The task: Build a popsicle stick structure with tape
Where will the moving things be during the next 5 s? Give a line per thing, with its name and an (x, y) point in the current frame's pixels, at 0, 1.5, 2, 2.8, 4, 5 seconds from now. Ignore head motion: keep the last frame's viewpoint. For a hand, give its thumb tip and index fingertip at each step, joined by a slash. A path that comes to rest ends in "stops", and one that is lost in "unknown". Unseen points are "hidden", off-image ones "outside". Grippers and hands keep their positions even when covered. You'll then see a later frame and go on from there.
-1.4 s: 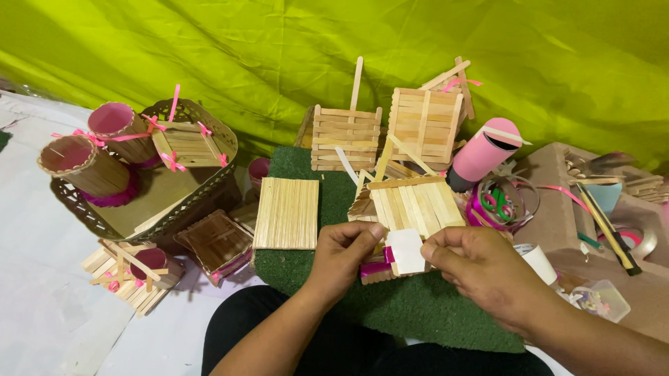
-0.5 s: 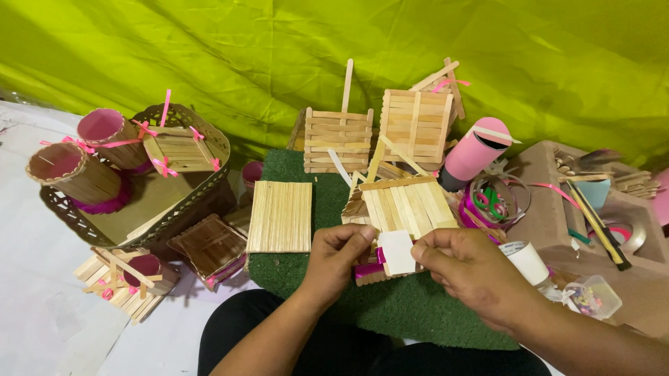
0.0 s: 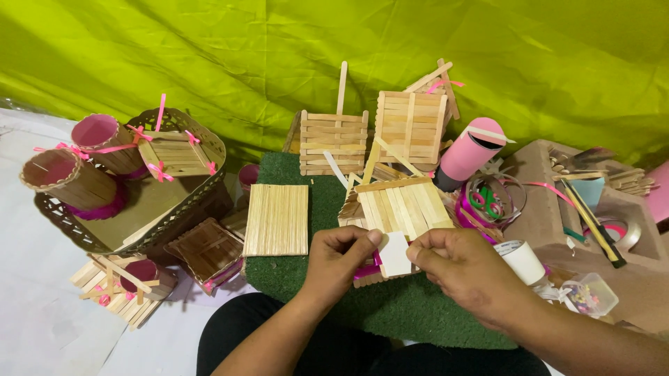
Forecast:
left hand: (378, 235)/(382, 250) (382, 231)/(375, 251) (383, 232)/(373, 253) (386, 235)/(381, 254) (372, 227)/(366, 255) (374, 227)/(368, 258)
right hand: (408, 253)/(407, 263) (400, 254)/(411, 269) (388, 255)/(413, 262) (404, 235)/(403, 227) (394, 290)/(380, 263) (399, 271)/(384, 243)

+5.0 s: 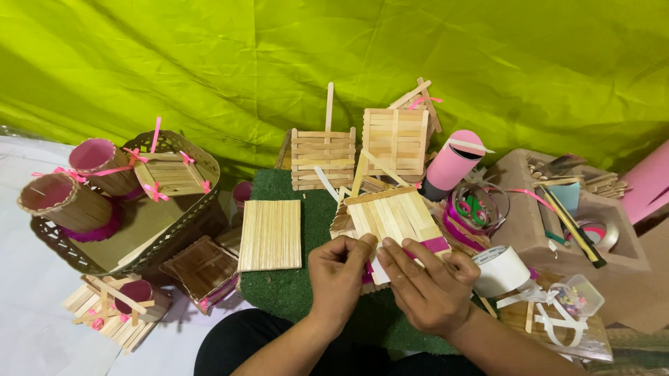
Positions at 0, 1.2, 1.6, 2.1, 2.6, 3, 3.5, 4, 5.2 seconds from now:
small piece of white tape backing: (379, 266) (385, 252) (384, 257) (385, 260) (388, 267) stops
left hand: (370, 236)/(365, 266) (371, 234)/(368, 264) (367, 233)/(362, 267) (364, 233)/(352, 269) (369, 239)/(370, 266) (363, 246)/(357, 274) stops
right hand: (395, 276)/(379, 250) (386, 287)/(378, 265) (383, 280)/(374, 250) (386, 281)/(396, 283) (387, 264)/(381, 249) (379, 243)/(386, 246) (374, 241)/(382, 249) (379, 243)/(380, 249) (383, 245)/(376, 247)

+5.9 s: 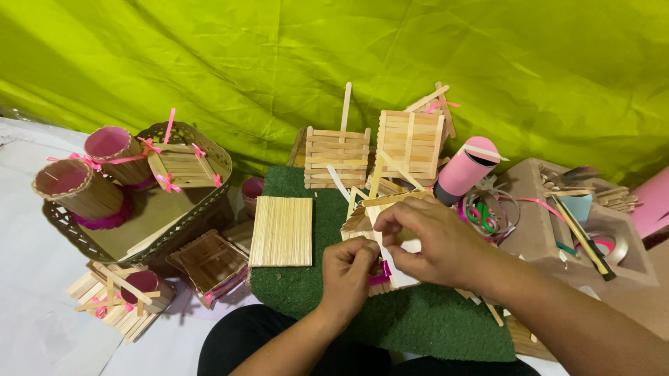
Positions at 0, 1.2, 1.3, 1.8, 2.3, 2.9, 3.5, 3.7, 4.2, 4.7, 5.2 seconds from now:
small piece of white tape backing: (400, 272) (402, 282) (403, 283) (401, 281) (398, 268) (401, 282) (402, 285) (401, 285) (395, 274) (401, 282) (400, 285)
right hand: (392, 247)/(380, 233) (368, 251)/(365, 246) (367, 250)/(367, 246) (384, 251)/(374, 246) (430, 260)/(418, 254) (392, 252)/(355, 234) (374, 249)/(362, 238) (378, 250)/(361, 238) (397, 248)/(380, 239) (388, 256)/(353, 235) (377, 246)/(365, 238)

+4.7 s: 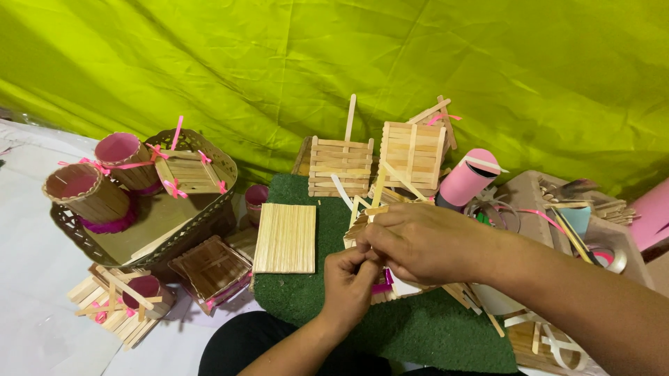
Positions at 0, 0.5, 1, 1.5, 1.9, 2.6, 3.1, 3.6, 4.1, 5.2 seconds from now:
left hand: (382, 253)/(378, 279) (375, 260)/(372, 282) (378, 261)/(382, 275) (376, 262)/(383, 276) (374, 262)/(371, 285) (371, 261)/(373, 284) (378, 250)/(364, 280) (381, 250)/(376, 279) (380, 250)/(369, 279) (380, 250)/(379, 276)
right hand: (391, 261)/(357, 239) (381, 251)/(369, 243) (399, 253)/(383, 246) (385, 258)/(398, 258) (384, 268)/(399, 267) (380, 265)/(390, 264) (384, 268)/(402, 265) (398, 274)/(413, 271) (400, 269)/(397, 262) (442, 284)/(421, 275)

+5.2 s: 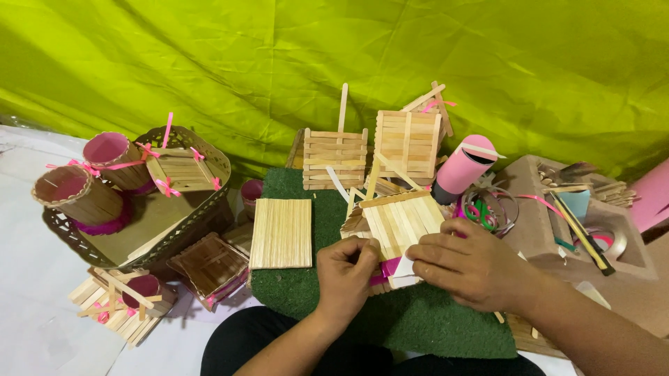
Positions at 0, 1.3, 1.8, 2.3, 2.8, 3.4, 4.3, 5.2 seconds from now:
popsicle stick house with magenta ribbon: (398, 229) (407, 230) (416, 222) (417, 210) (407, 212) (403, 214) (397, 214) (406, 218)
small piece of white tape backing: (405, 270) (409, 347) (496, 278) (486, 209) (461, 228) stops
roll of white tape: hidden (503, 263) (503, 263) (503, 263) (524, 256) (581, 262) (585, 280) (585, 280)
left hand: (374, 243)/(373, 269) (369, 239)/(364, 266) (369, 238)/(372, 257) (396, 257)/(376, 235) (388, 249)/(384, 239) (395, 261)/(381, 242) (387, 260)/(377, 238) (368, 261)/(357, 223)
right hand: (436, 276)/(415, 267) (449, 342)/(441, 338) (507, 273)/(527, 270) (523, 204)/(518, 193) (500, 280)/(522, 265) (534, 281)/(550, 289) (501, 255)/(500, 260) (511, 247)/(506, 247)

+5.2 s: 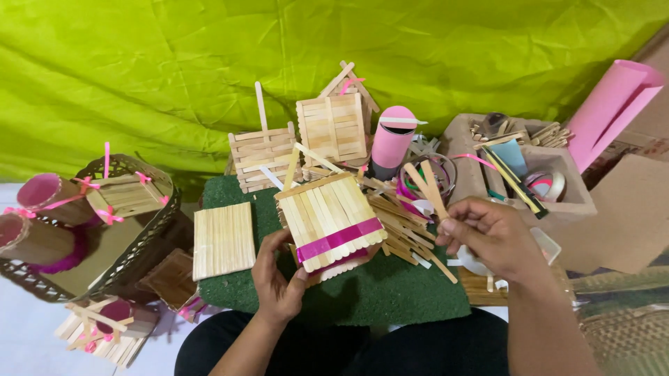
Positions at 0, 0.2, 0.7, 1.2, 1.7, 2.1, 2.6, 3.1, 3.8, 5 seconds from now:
wooden popsicle stick: (433, 188) (414, 221) (341, 319) (350, 297) (381, 236) (375, 243) (346, 288) (353, 271) (353, 258) (350, 258)
wooden popsicle stick: (422, 186) (409, 225) (341, 321) (348, 300) (362, 276) (365, 271) (359, 278) stops
left hand: (301, 268)/(289, 232) (277, 281)/(255, 253) (313, 330)/(325, 338) (321, 315)/(319, 311) (336, 304)/(343, 293) (344, 291)/(343, 281) (314, 319)/(307, 297) (317, 299)/(314, 286) (316, 282)/(311, 267) (314, 279)/(309, 265)
right hand: (445, 227)/(442, 227) (428, 249)/(423, 238) (376, 314)/(376, 307) (382, 287)/(385, 286) (410, 249)/(406, 233) (404, 243)/(402, 236) (392, 273)/(384, 268) (386, 259)/(391, 255) (382, 250)/(386, 244) (381, 249)/(381, 245)

